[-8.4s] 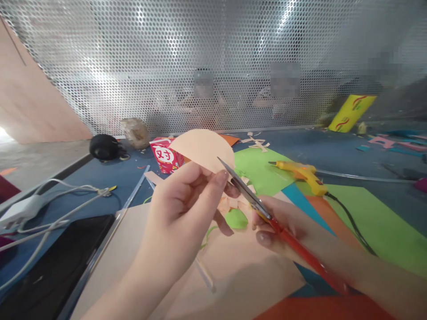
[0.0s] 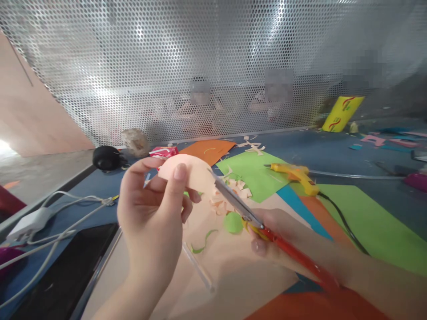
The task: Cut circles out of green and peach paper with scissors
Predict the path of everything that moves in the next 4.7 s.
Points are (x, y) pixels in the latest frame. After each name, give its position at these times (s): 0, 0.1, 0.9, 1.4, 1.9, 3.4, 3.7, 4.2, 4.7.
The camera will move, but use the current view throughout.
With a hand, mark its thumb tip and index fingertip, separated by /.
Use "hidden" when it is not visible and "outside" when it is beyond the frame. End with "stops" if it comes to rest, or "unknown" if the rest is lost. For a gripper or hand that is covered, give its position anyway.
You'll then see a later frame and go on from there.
peach paper semicircle: (191, 172) (187, 174) (200, 148) (199, 151) (199, 150) (197, 152) (191, 174) (197, 183) (194, 186)
left hand: (185, 159)/(170, 167) (178, 159)/(162, 164) (203, 171)/(194, 165) (205, 176)/(205, 176) (206, 177)/(204, 176) (209, 175)/(200, 171) (216, 177)/(193, 159) (209, 172)/(211, 187) (210, 175)/(208, 188)
right hand: (239, 253)/(260, 242) (242, 265)/(260, 248) (239, 257)/(261, 241) (251, 254)/(260, 246) (251, 253)/(260, 247) (244, 251)/(265, 243) (241, 248)/(262, 240) (241, 248)/(259, 238) (243, 244)/(258, 238)

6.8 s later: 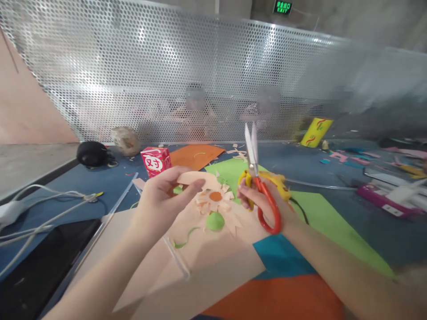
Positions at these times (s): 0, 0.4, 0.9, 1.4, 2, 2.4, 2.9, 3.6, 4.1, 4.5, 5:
scissors with red and yellow handles: (256, 180) (237, 201) (251, 187) (243, 206) (244, 216) (245, 221) stops
peach paper semicircle: (199, 180) (217, 212) (230, 193) (194, 158) (206, 160) (211, 160) (210, 156) (212, 159) (211, 159) stops
left hand: (205, 182)/(201, 185) (220, 217)/(224, 193) (228, 202)/(218, 211) (190, 172)/(192, 173) (203, 178)/(197, 186) (202, 179)/(201, 187) (204, 181)/(200, 184) (205, 184)/(200, 187) stops
right hand: (234, 186)/(243, 191) (222, 221)/(231, 206) (225, 207)/(237, 197) (222, 219)/(238, 211) unknown

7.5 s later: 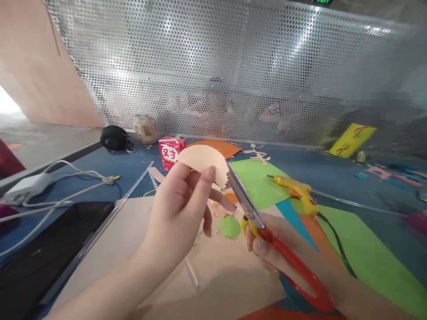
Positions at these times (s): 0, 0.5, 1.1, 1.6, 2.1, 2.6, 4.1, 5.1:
peach paper semicircle: (206, 161) (224, 147) (237, 147) (237, 150) (239, 150) (237, 151) (221, 185) (214, 149)
left hand: (222, 166)/(214, 178) (220, 168)/(217, 181) (217, 170)/(222, 173) (217, 171)/(221, 176) (220, 169)/(224, 173) (219, 169)/(223, 176) (232, 195)/(242, 225) (224, 170)/(225, 182)
right hand: (251, 235)/(255, 246) (248, 236)/(260, 246) (249, 237)/(258, 248) (248, 242)/(260, 250) (243, 243)/(264, 249) (243, 238)/(265, 246) (250, 237)/(258, 249) (249, 238)/(264, 249)

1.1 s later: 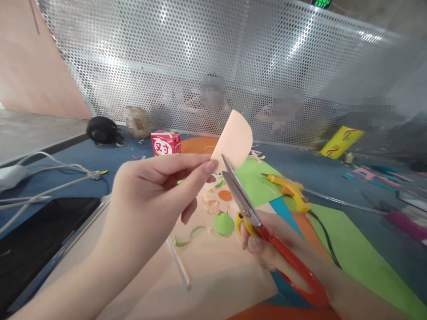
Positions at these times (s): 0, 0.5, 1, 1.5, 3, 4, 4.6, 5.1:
scissors with red and yellow handles: (260, 230) (261, 233) (261, 233) (261, 233) (263, 232) (261, 234) (260, 238) (261, 239)
peach paper semicircle: (234, 141) (235, 144) (236, 145) (234, 145) (216, 181) (210, 143) (202, 156) (203, 155)
left hand: (213, 165)/(218, 168) (213, 166)/(217, 171) (215, 164)/(220, 168) (215, 164)/(219, 171) (228, 192)/(237, 223) (220, 165)/(221, 177) (215, 179)/(220, 205) (215, 178)/(217, 205)
right hand: (244, 235)/(252, 246) (242, 240)/(254, 248) (237, 241)/(257, 247) (237, 236)/(258, 244) (245, 235)/(252, 247) (244, 236)/(258, 247) (234, 251)/(254, 249) (239, 252)/(253, 253)

